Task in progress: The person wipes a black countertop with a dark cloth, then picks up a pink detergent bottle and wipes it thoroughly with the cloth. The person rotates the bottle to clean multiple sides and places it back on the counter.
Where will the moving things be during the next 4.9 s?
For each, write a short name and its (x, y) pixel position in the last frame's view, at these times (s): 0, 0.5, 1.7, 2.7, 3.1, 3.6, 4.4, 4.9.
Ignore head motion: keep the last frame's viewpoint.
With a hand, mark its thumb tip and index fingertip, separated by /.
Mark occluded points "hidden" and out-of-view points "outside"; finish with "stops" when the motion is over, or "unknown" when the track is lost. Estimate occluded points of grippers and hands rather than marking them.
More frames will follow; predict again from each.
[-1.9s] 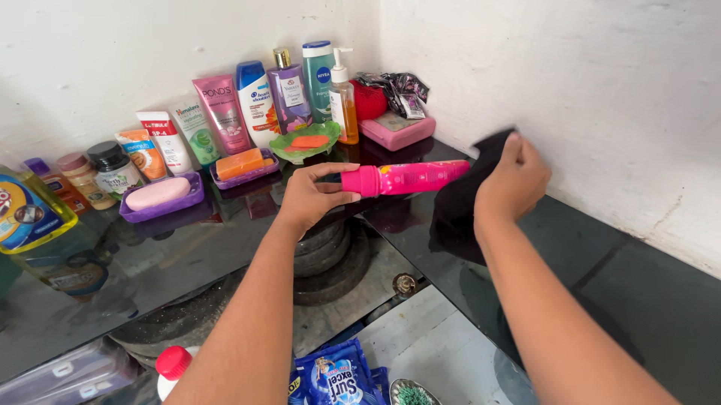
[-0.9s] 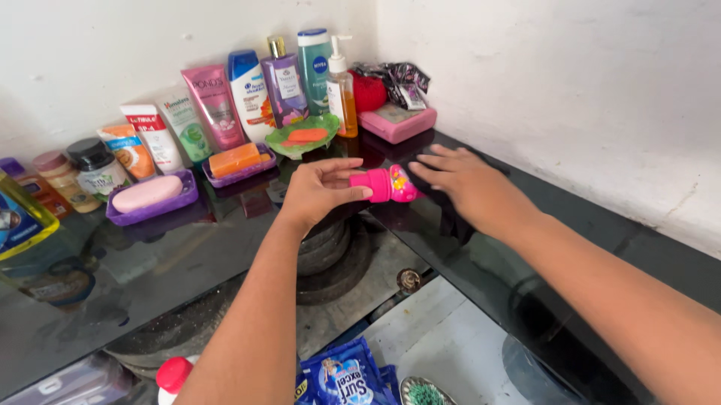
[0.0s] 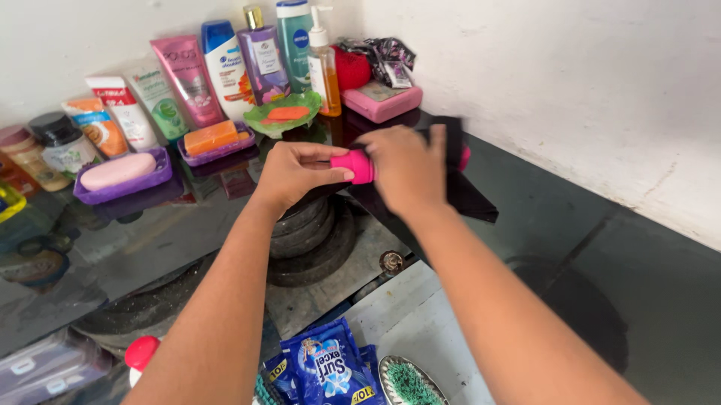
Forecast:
black cloth: (442, 180) (440, 177) (437, 179) (442, 166) (455, 165) (503, 163) (468, 163) (434, 183)
right hand: (375, 151)/(367, 142) (420, 146)/(410, 135) (417, 133)/(419, 137) (443, 187)/(419, 148) (400, 194)/(385, 163) (499, 122)/(497, 109) (468, 163)/(458, 129) (418, 141)/(414, 123)

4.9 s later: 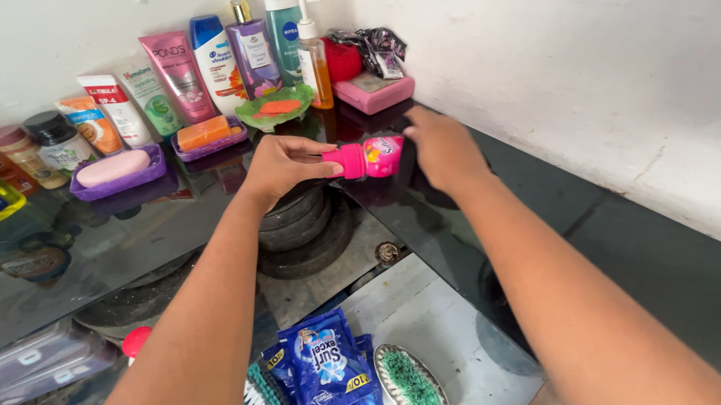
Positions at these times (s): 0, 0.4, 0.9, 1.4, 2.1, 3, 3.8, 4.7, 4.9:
pink detergent bottle: (388, 156) (388, 161) (387, 160) (389, 163) (400, 175) (389, 172) (404, 175) (322, 119) (352, 132)
black cloth: (422, 174) (409, 182) (420, 177) (424, 178) (458, 197) (422, 190) (574, 148) (402, 214) (484, 191)
left hand: (333, 172)/(331, 151) (335, 175)/(333, 153) (336, 173)/(333, 153) (335, 178)/(333, 157) (337, 183)/(342, 149) (333, 198)/(332, 162) (351, 193)/(344, 163) (291, 72)/(264, 61) (324, 80)/(297, 67)
right hand: (406, 132)/(402, 114) (381, 134)/(397, 141) (402, 131)/(415, 141) (377, 139)/(395, 141) (448, 181)/(466, 147) (350, 181)/(357, 136) (574, 103)/(577, 84) (418, 170)/(423, 168) (516, 114)/(501, 130)

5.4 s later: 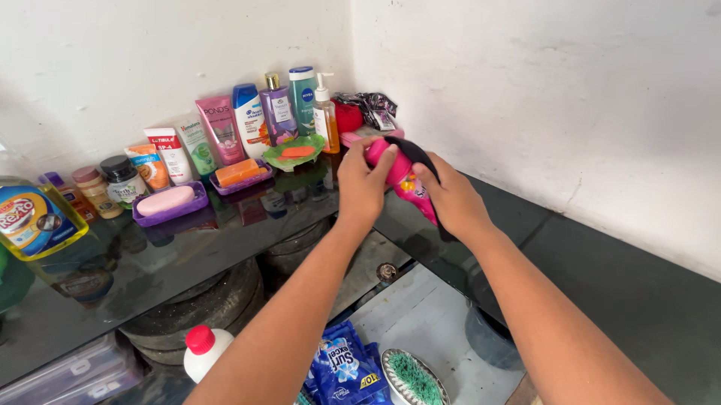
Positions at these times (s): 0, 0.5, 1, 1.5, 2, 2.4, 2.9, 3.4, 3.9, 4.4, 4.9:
pink detergent bottle: (408, 181) (404, 185) (396, 195) (384, 191) (383, 191) (378, 188) (383, 188) stops
black cloth: (426, 174) (454, 202) (425, 195) (422, 179) (425, 188) (425, 191) (432, 197) (433, 198) (429, 192) (435, 196) (425, 197)
left hand: (393, 148)/(380, 143) (361, 156)/(363, 148) (361, 192)/(360, 180) (348, 206)/(342, 179) stops
right hand: (418, 166)/(419, 157) (423, 191)/(429, 166) (414, 214)/(402, 173) (407, 172)/(407, 149) (378, 214)/(365, 184) (366, 191)/(360, 172) (378, 180)/(380, 170) (378, 188)/(375, 175) (375, 185)/(375, 172) (387, 173)/(391, 169) (417, 161)/(423, 173)

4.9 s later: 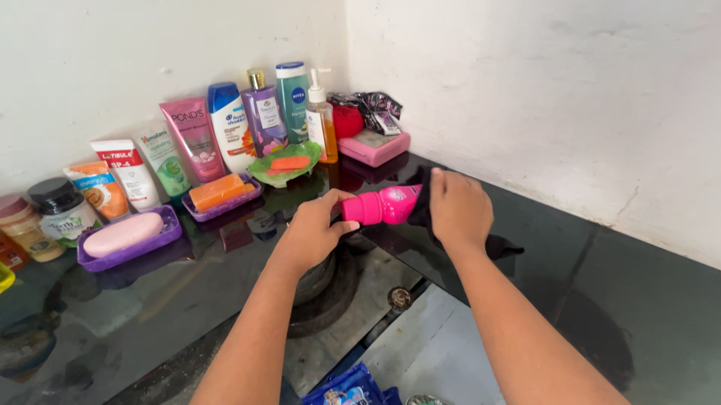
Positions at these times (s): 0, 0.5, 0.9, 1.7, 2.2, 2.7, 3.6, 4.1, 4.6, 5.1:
black cloth: (445, 214) (461, 211) (462, 214) (448, 220) (444, 217) (448, 222) (447, 219) (440, 222) (462, 221) (466, 217)
right hand: (436, 172)/(440, 185) (384, 221)/(377, 188) (389, 228)/(385, 209) (410, 186)/(414, 182) (411, 185)/(412, 180) (411, 189)/(415, 183) (447, 173)/(451, 176) (454, 175)/(454, 181) (397, 200)/(399, 186) (385, 214)/(378, 192)

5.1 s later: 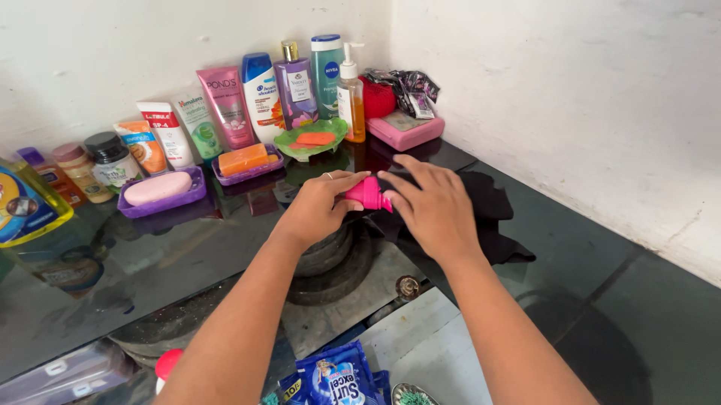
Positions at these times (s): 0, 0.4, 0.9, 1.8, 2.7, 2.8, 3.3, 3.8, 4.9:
black cloth: (473, 211) (448, 217) (440, 219) (469, 218) (470, 214) (446, 218) (466, 220) (459, 218) (445, 220)
left hand: (356, 208)/(369, 172) (357, 208)/(369, 169) (358, 209)/(368, 173) (364, 204)/(359, 171) (367, 198)/(362, 178) (368, 200)/(362, 176) (365, 208)/(364, 170) stops
right hand: (388, 198)/(385, 174) (460, 162)/(467, 164) (454, 166)/(458, 171) (399, 190)/(400, 172) (403, 183)/(413, 177) (424, 172)/(435, 175) (406, 189)/(405, 176) (395, 192)/(401, 170) (448, 168)/(455, 164)

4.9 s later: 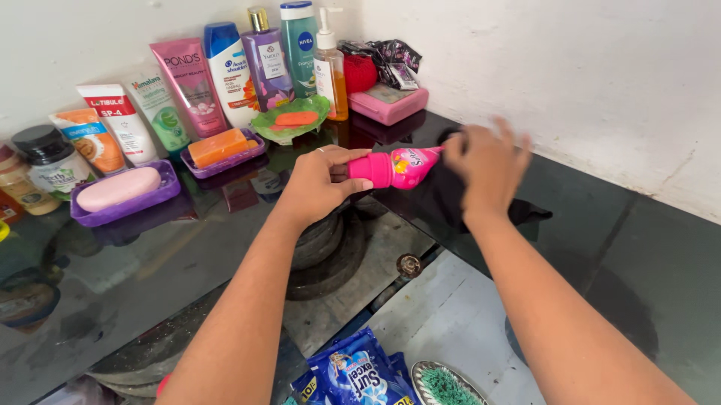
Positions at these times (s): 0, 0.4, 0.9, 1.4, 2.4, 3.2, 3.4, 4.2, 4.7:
black cloth: (451, 191) (460, 188) (458, 191) (471, 198) (467, 190) (453, 194) (476, 187) (456, 198) (462, 197)
right hand: (450, 137)/(455, 133) (472, 137)/(470, 142) (448, 146)/(444, 141) (439, 147)/(443, 137) (449, 145)/(447, 136) (450, 141)/(442, 128) (411, 174)/(395, 157) (444, 167)/(415, 147) (454, 169)/(410, 141)

